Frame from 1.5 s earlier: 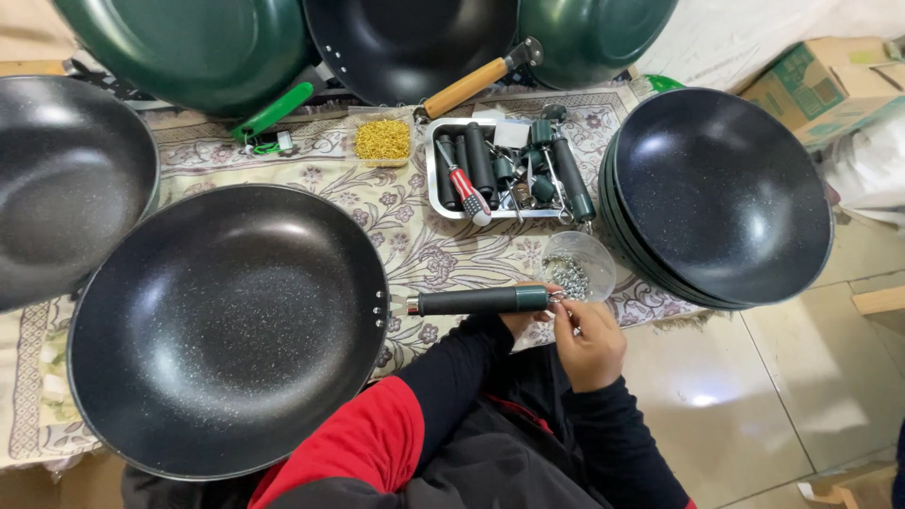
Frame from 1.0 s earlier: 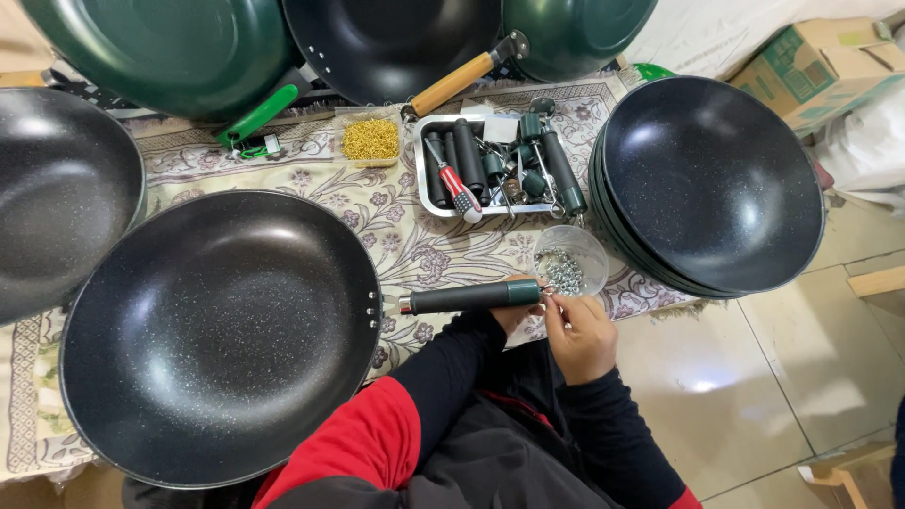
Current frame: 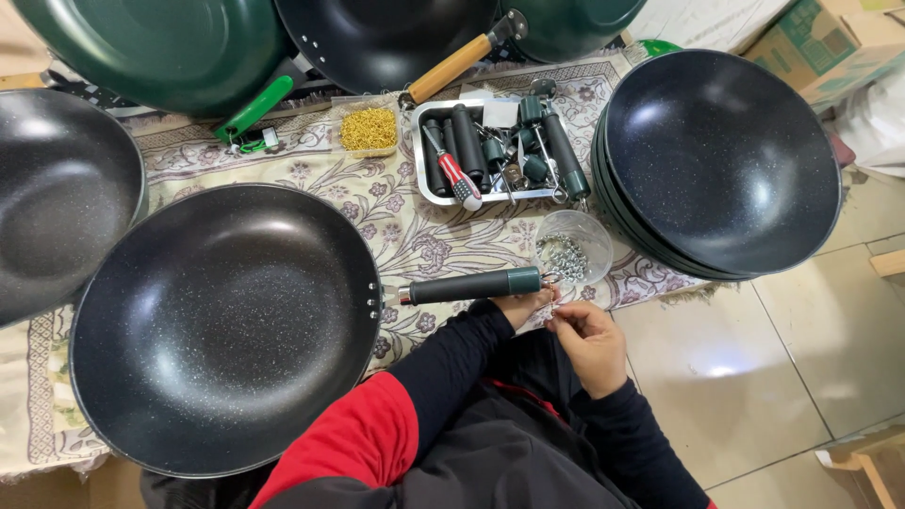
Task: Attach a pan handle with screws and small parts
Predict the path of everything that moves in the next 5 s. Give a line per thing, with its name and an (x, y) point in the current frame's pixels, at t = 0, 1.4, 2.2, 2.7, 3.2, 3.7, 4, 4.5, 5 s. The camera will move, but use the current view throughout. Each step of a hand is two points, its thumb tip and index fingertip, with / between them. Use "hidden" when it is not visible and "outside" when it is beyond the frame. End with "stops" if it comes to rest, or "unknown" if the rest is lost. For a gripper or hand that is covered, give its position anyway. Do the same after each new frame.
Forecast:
small white and red tag with metal fastener: (544, 312) (544, 303) (546, 300) (549, 298) (559, 290) (552, 305) (558, 297) (549, 306) (547, 305)
left hand: (569, 292)/(561, 289) (545, 292)/(540, 279) (545, 298)/(542, 294) (544, 299)/(542, 296) (550, 296)/(545, 291) (544, 337)/(553, 337) (559, 295)/(550, 303) (549, 284)/(549, 293) (545, 299)/(549, 294)
right hand: (554, 318)/(560, 312) (562, 306)/(561, 299) (557, 299)/(548, 296) (553, 302)/(551, 292) (545, 300)/(543, 291) (562, 298)/(561, 294) (560, 302)/(561, 297) stops

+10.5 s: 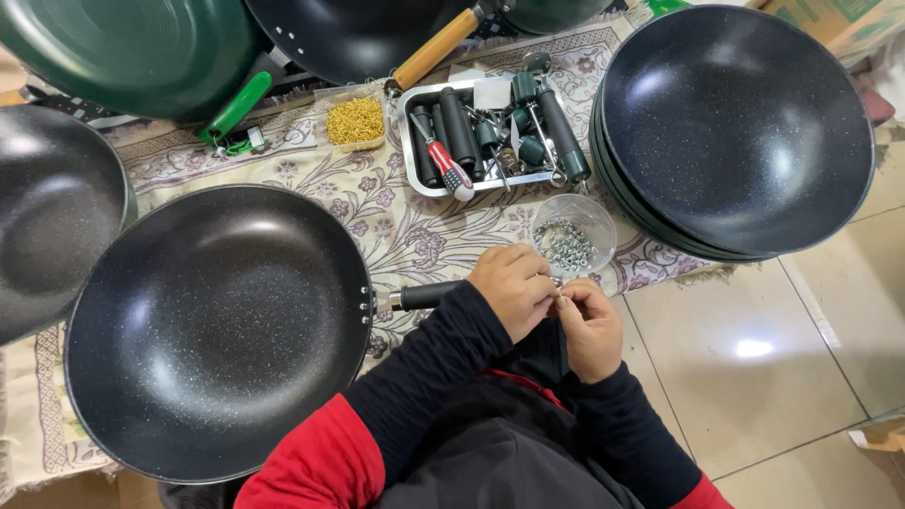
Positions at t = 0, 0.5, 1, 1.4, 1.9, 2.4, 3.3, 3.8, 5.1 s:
right hand: (557, 296)/(557, 301) (559, 296)/(559, 296) (562, 294)/(563, 293) (560, 294)/(561, 294) (562, 291)/(565, 290) (562, 292)/(563, 293) (562, 295)/(565, 294) (577, 291)/(568, 294) (555, 295)/(557, 292)

